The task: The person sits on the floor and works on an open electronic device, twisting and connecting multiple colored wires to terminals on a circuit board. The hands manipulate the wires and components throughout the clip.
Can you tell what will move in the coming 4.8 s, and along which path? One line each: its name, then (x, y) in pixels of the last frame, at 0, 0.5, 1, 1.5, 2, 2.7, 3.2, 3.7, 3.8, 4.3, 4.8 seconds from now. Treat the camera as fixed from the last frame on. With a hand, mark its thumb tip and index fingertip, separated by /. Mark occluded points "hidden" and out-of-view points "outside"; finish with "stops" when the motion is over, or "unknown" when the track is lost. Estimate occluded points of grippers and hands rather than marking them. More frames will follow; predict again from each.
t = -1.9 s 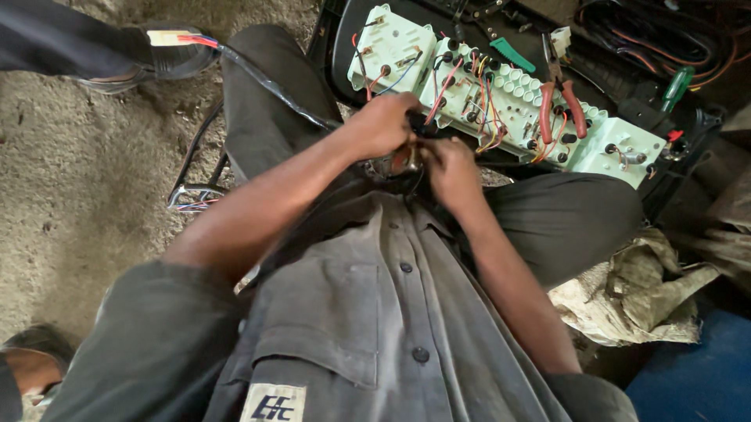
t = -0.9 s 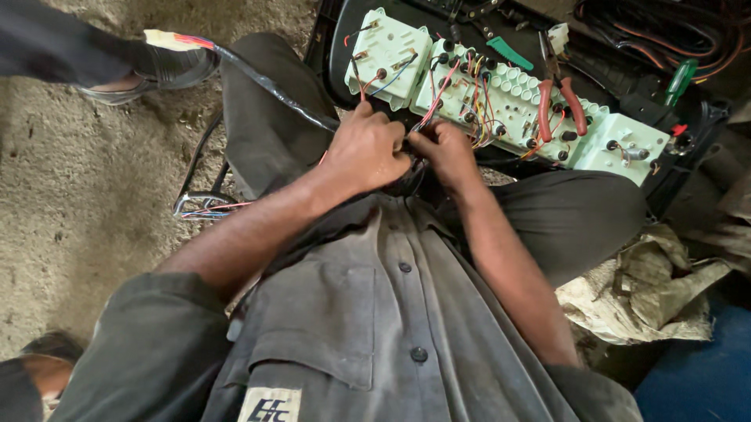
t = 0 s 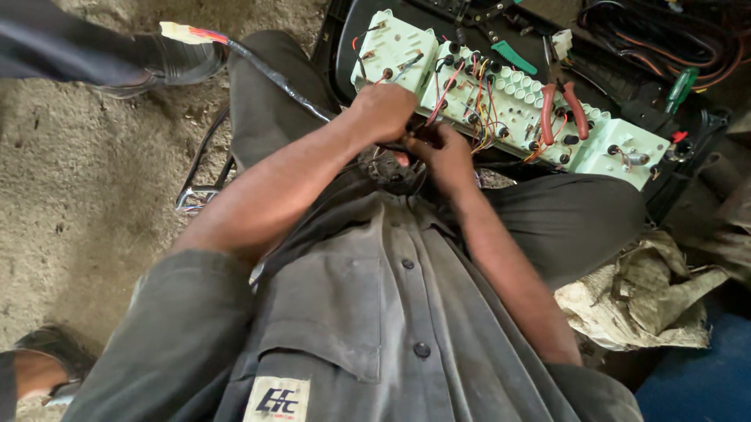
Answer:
roll of black electrical tape: (399, 147) (402, 165) (419, 146) (411, 119) (404, 162) (403, 170) (403, 176) (404, 178) (406, 174) (395, 172) (393, 172)
black taped wire harness with white connector: (330, 120) (352, 128) (351, 126) (343, 120) (351, 117) (347, 124) (351, 133) (354, 135) (353, 136) (347, 136) (346, 138)
left hand: (403, 126)/(400, 118) (417, 167)/(404, 163) (421, 164)/(419, 160) (412, 107)/(390, 111) (407, 157)/(404, 155) (446, 149)/(434, 138) (403, 164)/(410, 161) (411, 175)/(407, 175) (410, 178)/(402, 179) (401, 179)/(383, 185) (398, 181)/(382, 185)
right hand: (410, 142)/(417, 136) (410, 141)/(412, 139) (419, 149)/(423, 141) (409, 140)/(415, 137) (416, 145)/(420, 140) (418, 163)/(418, 158) (430, 144)/(439, 162) (429, 172)/(432, 165) (427, 170)/(433, 161) (470, 178)/(472, 172) (461, 172)/(471, 171)

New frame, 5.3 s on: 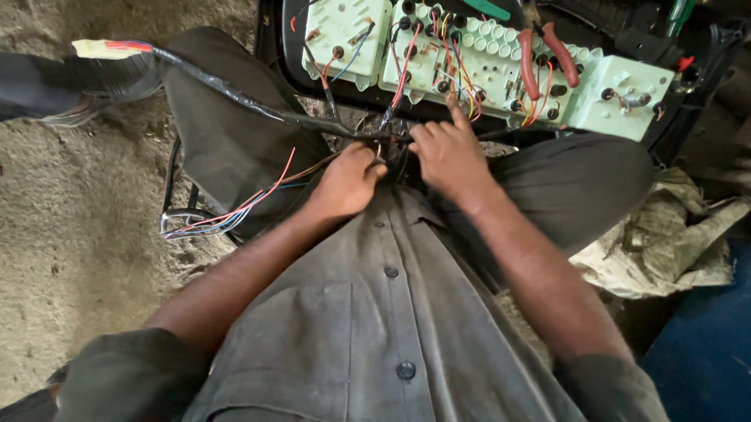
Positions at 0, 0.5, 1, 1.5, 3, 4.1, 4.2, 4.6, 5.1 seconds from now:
roll of black electrical tape: (379, 156) (400, 111) (390, 146) (409, 115) (415, 111) (423, 119) (419, 113) (404, 123) (433, 130)
left hand: (384, 167)/(376, 162) (383, 127)/(373, 129) (396, 146)/(397, 139) (398, 145)/(392, 144) (404, 117)/(405, 130) (418, 141)/(416, 129) (403, 137)/(400, 131) (409, 145)/(406, 140) (431, 165)/(429, 147)
right hand: (412, 145)/(414, 132) (393, 137)/(417, 145) (409, 139)/(411, 136) (407, 134)/(422, 136) (405, 133)/(427, 93) (425, 150)/(431, 134) (417, 137)/(436, 134) (427, 140)/(427, 129) (436, 150)/(433, 131)

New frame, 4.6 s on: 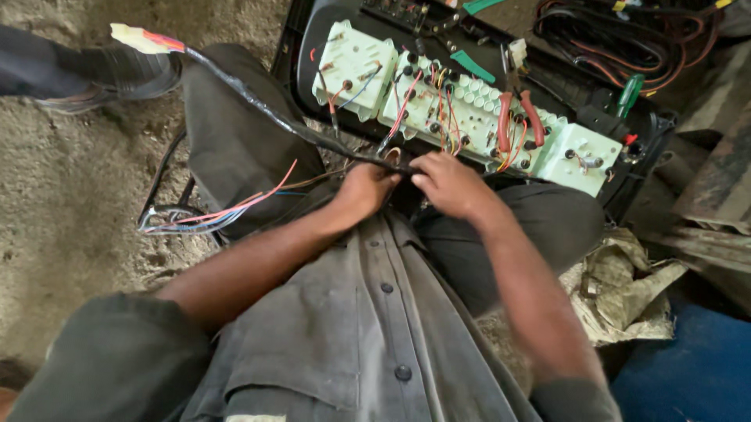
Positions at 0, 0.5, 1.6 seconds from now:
roll of black electrical tape: (394, 159) (420, 168) (408, 151)
left hand: (396, 180)/(394, 176) (415, 199)/(415, 183) (394, 171)/(392, 169)

